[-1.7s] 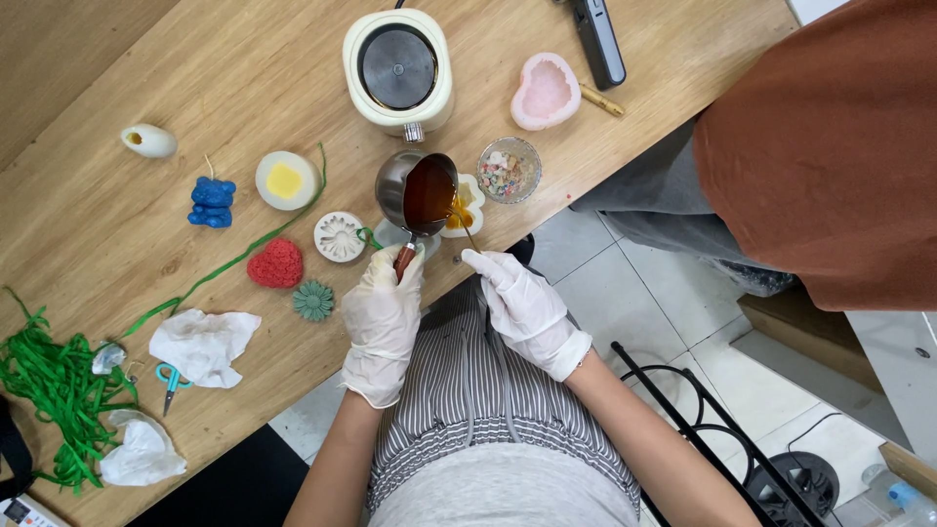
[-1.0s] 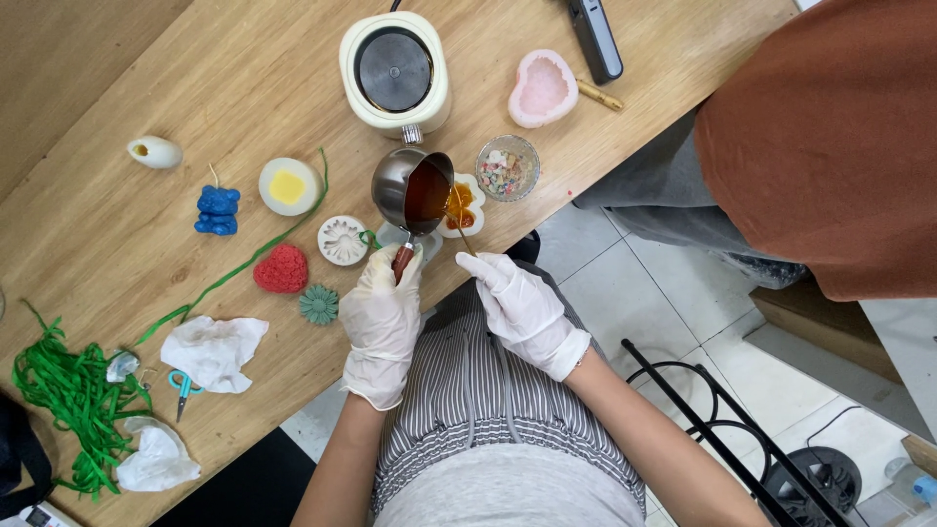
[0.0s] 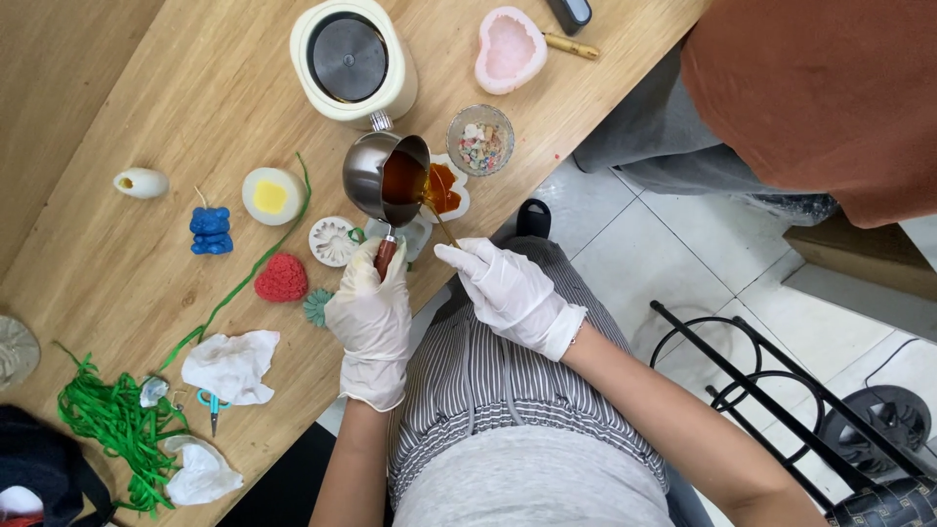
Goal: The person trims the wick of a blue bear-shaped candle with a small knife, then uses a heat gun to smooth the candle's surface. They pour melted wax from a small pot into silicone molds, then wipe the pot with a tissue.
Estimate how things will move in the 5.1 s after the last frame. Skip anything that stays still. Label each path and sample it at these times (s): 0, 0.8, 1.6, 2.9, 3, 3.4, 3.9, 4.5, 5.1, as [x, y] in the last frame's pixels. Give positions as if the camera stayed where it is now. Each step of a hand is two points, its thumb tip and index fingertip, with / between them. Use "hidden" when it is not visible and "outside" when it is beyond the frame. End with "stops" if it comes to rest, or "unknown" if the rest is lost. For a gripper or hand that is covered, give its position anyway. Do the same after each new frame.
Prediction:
small steel pot with wooden handle: [387, 179] [390, 176] [392, 174] [400, 174] [402, 174] [407, 173] [407, 172] [403, 170] [399, 169]
thin gold stirring spoon: [442, 225] [445, 229] [444, 226] [479, 219] [478, 219] [482, 216] [482, 214] [480, 212] [484, 206]
right hand: [467, 278]/[443, 247] [466, 281]/[444, 248] [464, 278]/[444, 248] [495, 247]/[482, 228] [496, 246]/[483, 226] [502, 238]/[488, 219] stops

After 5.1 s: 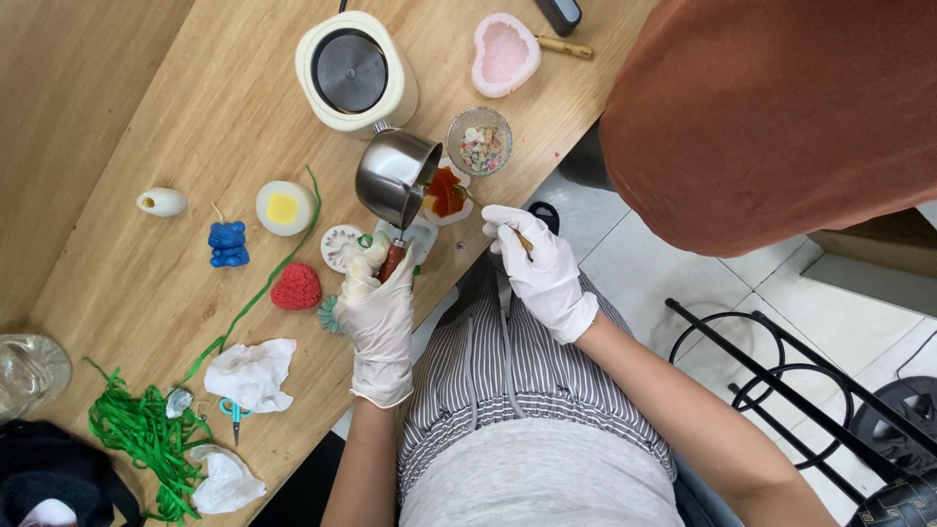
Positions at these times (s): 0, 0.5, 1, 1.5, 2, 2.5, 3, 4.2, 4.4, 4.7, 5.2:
small steel pot with wooden handle: [397, 177] [411, 176] [412, 169] [489, 129] [484, 117] [487, 126] [431, 117] [367, 257] [351, 303] [273, 416] outside
thin gold stirring spoon: [482, 206] [485, 207] [519, 224] [561, 146] [546, 157] [527, 171] [526, 158] [401, 291] [376, 303] [277, 403] [544, 415]
crumpled white tissue: [252, 373] [252, 373] [252, 373] [252, 373] [252, 373] [252, 373] [252, 373] [252, 373] [252, 373] [252, 373] [300, 393]
left hand: [409, 253]/[390, 242] [409, 249]/[395, 242] [423, 251]/[403, 241] [455, 209]/[429, 188] [452, 196]/[433, 184] [457, 198]/[442, 197] [439, 204]/[421, 192] [361, 320]/[399, 317] [352, 358]/[392, 354] [301, 461]/[335, 446] outside
right hand: [503, 232]/[489, 214] [500, 231]/[488, 212] [541, 239]/[523, 221] [588, 162]/[562, 138] [594, 176]/[567, 157] [553, 205]/[540, 186] [553, 178]/[543, 158] [388, 311]/[378, 289] [419, 310]/[404, 281] [370, 312]/[352, 292] [334, 359]/[315, 366]

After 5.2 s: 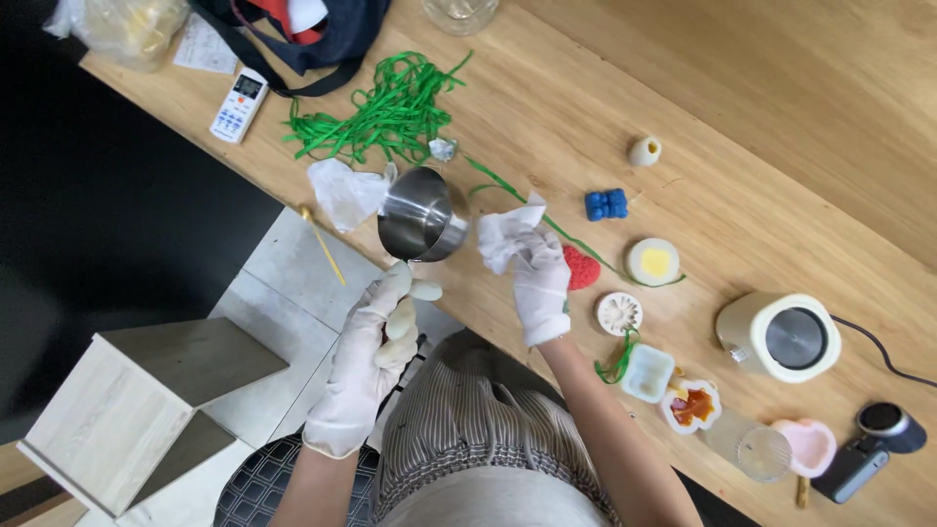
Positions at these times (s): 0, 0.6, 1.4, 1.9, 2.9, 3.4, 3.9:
small steel pot with wooden handle: [422, 215] [535, 294] [512, 316] [417, 364] outside hidden hidden
thin gold stirring spoon: [324, 246] [324, 246] [324, 246] [324, 246] [324, 246] [324, 246] [361, 382]
crumpled white tissue: [509, 234] [582, 271] [553, 348] [518, 382] outside hidden hidden
left hand: [395, 273]/[428, 294] [546, 354]/[553, 376] [495, 381]/[525, 419] [469, 411]/[487, 404] outside unknown
right hand: [518, 254]/[510, 233] [557, 322]/[569, 282] [540, 322]/[511, 324] [547, 356]/[546, 337] [371, 373]/[373, 372] [364, 407]/[369, 399] [382, 385]/[390, 382]

